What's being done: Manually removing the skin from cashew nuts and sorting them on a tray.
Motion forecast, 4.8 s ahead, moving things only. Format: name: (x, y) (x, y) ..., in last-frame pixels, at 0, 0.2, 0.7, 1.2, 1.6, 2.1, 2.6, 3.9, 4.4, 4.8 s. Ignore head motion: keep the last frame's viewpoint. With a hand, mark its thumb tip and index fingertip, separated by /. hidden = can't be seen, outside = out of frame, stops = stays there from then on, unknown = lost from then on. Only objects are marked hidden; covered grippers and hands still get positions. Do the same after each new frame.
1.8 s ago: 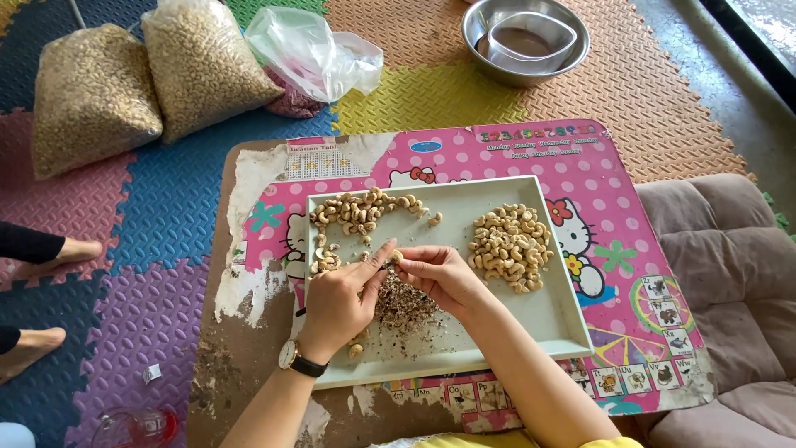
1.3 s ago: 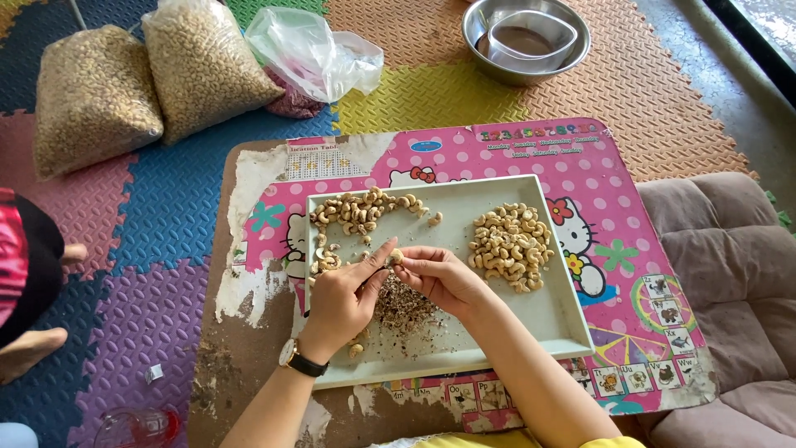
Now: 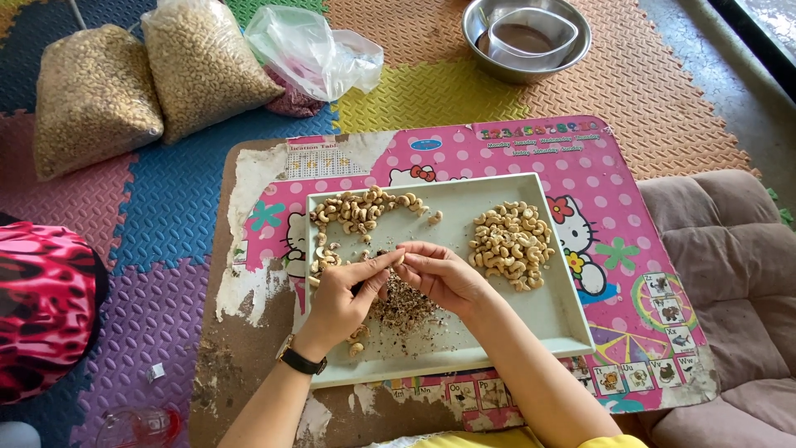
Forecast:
small dark peeling knife: (358, 286) (358, 285) (376, 271) hidden hidden hidden (352, 266) hidden hidden (358, 293)
left hand: (387, 271)/(405, 252) (385, 271)/(401, 248) (386, 271)/(400, 242) (380, 273)/(399, 247) (383, 270)/(399, 246) (381, 269)/(399, 247) (368, 265)/(367, 257) (378, 255)/(371, 254) (390, 270)/(396, 258) (390, 283)/(401, 251)
right hand: (414, 259)/(403, 248) (412, 262)/(402, 245) (406, 267)/(402, 245) (406, 264)/(401, 248) (405, 266)/(401, 247) (404, 265)/(402, 244) (389, 275)/(387, 258) (417, 222)/(412, 219) (441, 225)/(430, 217) (417, 270)/(402, 258)

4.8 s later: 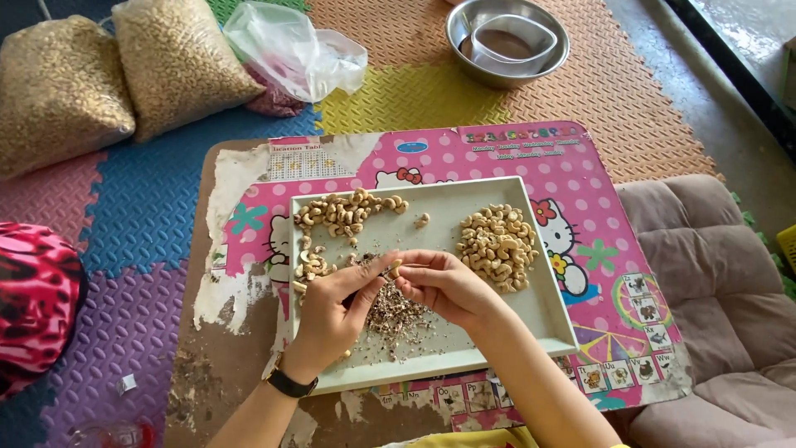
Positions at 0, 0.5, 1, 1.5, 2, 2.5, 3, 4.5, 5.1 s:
small dark peeling knife: (352, 296) (352, 298) (330, 287) (324, 287) (337, 292) (369, 280) (371, 279) (365, 279) (344, 292)
cashew nut: (423, 220) (423, 220) (423, 220) (407, 237) (389, 256) stops
left hand: (383, 286)/(395, 253) (381, 289)/(394, 262) (359, 277)/(370, 248) (347, 270)/(367, 251) (363, 276)/(378, 252) (373, 287)/(388, 252) (370, 289)/(384, 251) (376, 277)/(388, 246) (367, 279)/(388, 250)
right hand: (409, 272)/(394, 260) (410, 263)/(404, 272) (482, 238)/(486, 231) (423, 224)/(415, 222) (401, 250)/(386, 255) (402, 262)/(387, 259) (402, 267)/(386, 255) (393, 267)/(388, 251) (393, 266)/(389, 255)

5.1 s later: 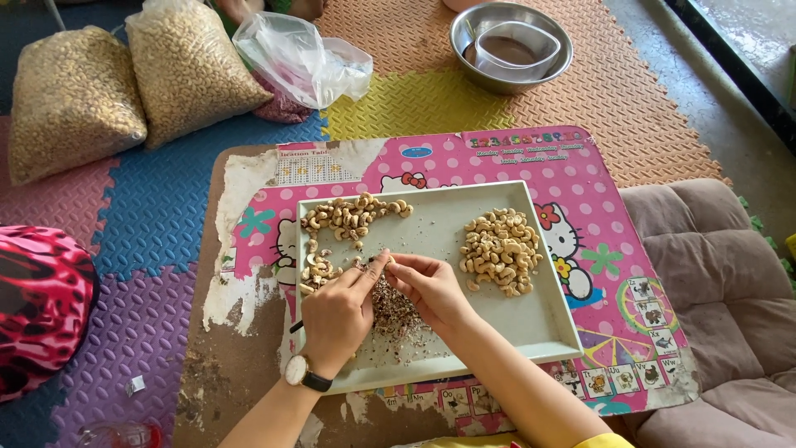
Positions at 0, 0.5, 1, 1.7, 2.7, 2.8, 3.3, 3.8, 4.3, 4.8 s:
small dark peeling knife: (346, 292) (359, 282) (342, 293) (366, 278) (353, 284) (353, 285) (350, 286) (363, 281) (360, 286) (344, 292)

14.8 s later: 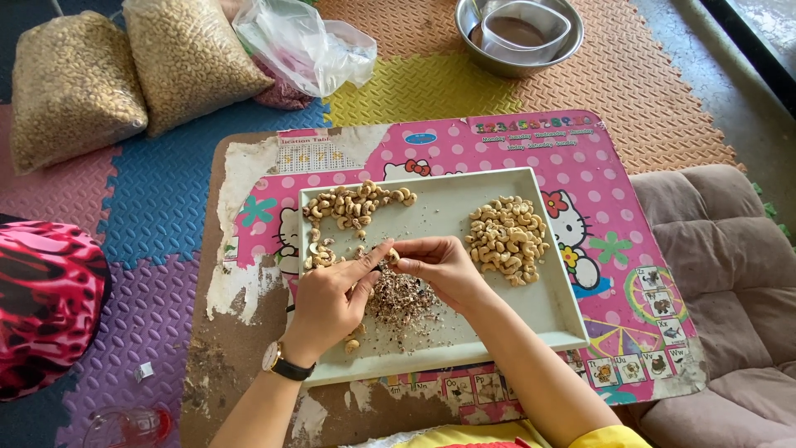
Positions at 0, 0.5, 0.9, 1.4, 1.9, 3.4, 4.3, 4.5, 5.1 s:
left hand: (379, 271)/(398, 244) (374, 268)/(394, 244) (375, 265)/(388, 241) (378, 268)/(375, 252) (379, 270)/(374, 261) (378, 268)/(376, 263) (382, 269)/(382, 265) (373, 265)/(378, 261) (376, 266)/(391, 242)

